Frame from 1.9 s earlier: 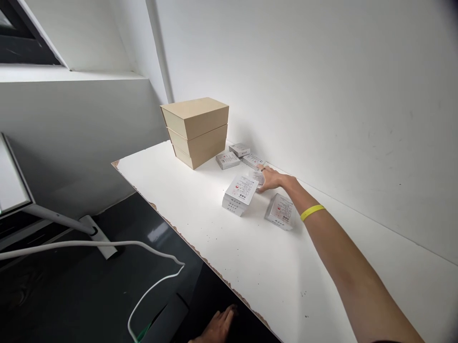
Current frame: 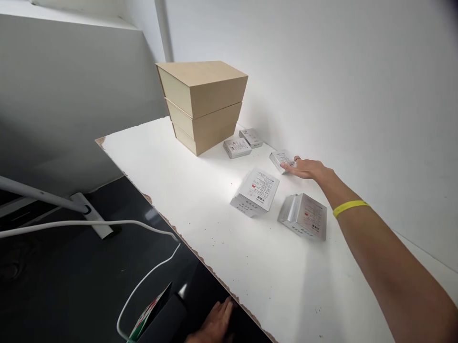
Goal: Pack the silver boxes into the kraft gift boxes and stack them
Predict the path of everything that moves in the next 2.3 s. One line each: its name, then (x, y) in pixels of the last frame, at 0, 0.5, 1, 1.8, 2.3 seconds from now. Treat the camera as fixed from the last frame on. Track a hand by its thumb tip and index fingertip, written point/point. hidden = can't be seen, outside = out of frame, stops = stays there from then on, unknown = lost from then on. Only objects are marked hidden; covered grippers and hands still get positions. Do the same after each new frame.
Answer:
silver box: (282, 160) (280, 162) (342, 174) (318, 216) (321, 207)
right hand: (282, 164)/(294, 157) (271, 163)/(272, 155) (333, 197)/(346, 159) (310, 240)/(315, 207) (319, 232)/(312, 192)

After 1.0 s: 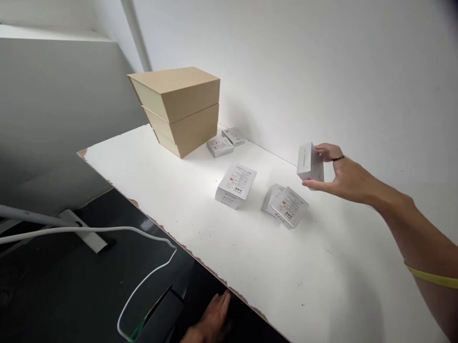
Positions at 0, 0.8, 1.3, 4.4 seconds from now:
silver box: (310, 163) (296, 204) (298, 196) (296, 191)
left hand: (224, 331)/(236, 295) (229, 332)/(235, 308) (234, 331)/(236, 311) outside
right hand: (303, 184)/(312, 149) (287, 224)/(292, 195) (295, 216)/(287, 182) unknown

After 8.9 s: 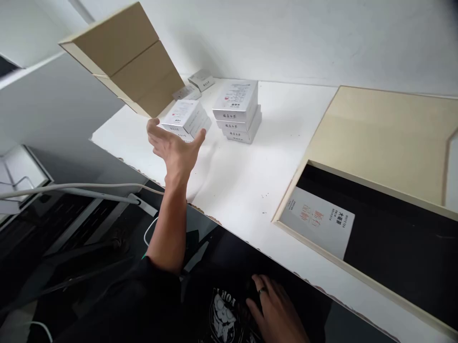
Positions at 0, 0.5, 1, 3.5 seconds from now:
silver box: (180, 116) (177, 108) (376, 257) (323, 229)
silver box: (200, 129) (200, 129) (200, 129) (295, 156)
left hand: (202, 136)/(166, 119) (187, 115)/(155, 103) (380, 269)/(402, 255) (377, 220)/(366, 142)
right hand: (250, 298)/(250, 277) (252, 297)/(253, 277) (252, 297)/(254, 276) (364, 281)/(415, 288)

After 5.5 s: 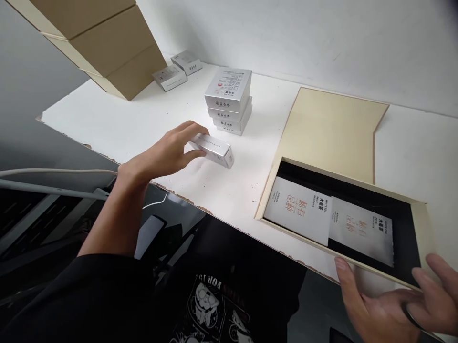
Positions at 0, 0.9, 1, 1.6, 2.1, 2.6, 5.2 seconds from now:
silver box: (298, 210) (298, 210) (305, 217) (303, 218) (304, 212) (283, 188) hidden
silver box: (213, 150) (383, 230) (379, 226) (354, 227) (351, 231) (358, 237) hidden
left hand: (207, 153)/(209, 138) (363, 270)/(374, 205) (322, 258)/(356, 198) (315, 240)/(332, 194) (305, 239)/(325, 210) (309, 246)/(326, 216) unknown

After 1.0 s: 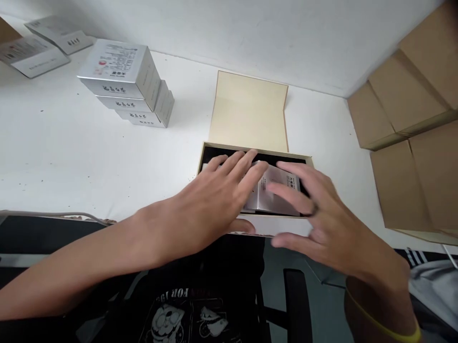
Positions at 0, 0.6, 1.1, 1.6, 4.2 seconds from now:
silver box: (250, 198) (250, 199) (251, 194) (230, 177) hidden
silver box: (278, 191) (276, 195) (275, 199) (279, 202) hidden
left hand: (254, 231)/(266, 172) (251, 218)/(256, 173) (243, 220)/(255, 188) (247, 225)/(257, 193) unknown
right hand: (274, 238)/(270, 188) (265, 219)/(261, 193) (264, 222)/(269, 210) (268, 228)/(273, 214) unknown

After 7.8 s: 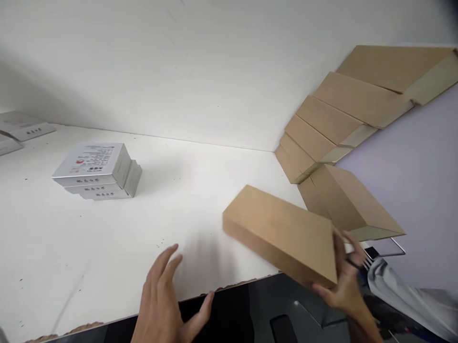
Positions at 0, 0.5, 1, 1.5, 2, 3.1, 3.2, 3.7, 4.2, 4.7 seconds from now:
silver box: (92, 164) (92, 164) (92, 164) (92, 164) (92, 164) (206, 203) (218, 207) (200, 235) (200, 235) hidden
silver box: (95, 190) (95, 190) (95, 190) (95, 190) (95, 190) (95, 190) (95, 190) (95, 190) (85, 172) (227, 226)
kraft gift box: (283, 233) (232, 219) (233, 224) (233, 221) (229, 218) (228, 222) (228, 222) (232, 220) stops
right hand: (306, 279)/(336, 235) (271, 256)/(276, 239) (264, 253)/(277, 248) (262, 245)/(274, 242) (261, 240)/(269, 244) (261, 259)/(272, 245) (249, 257)/(259, 239) (247, 250)/(252, 231) stops

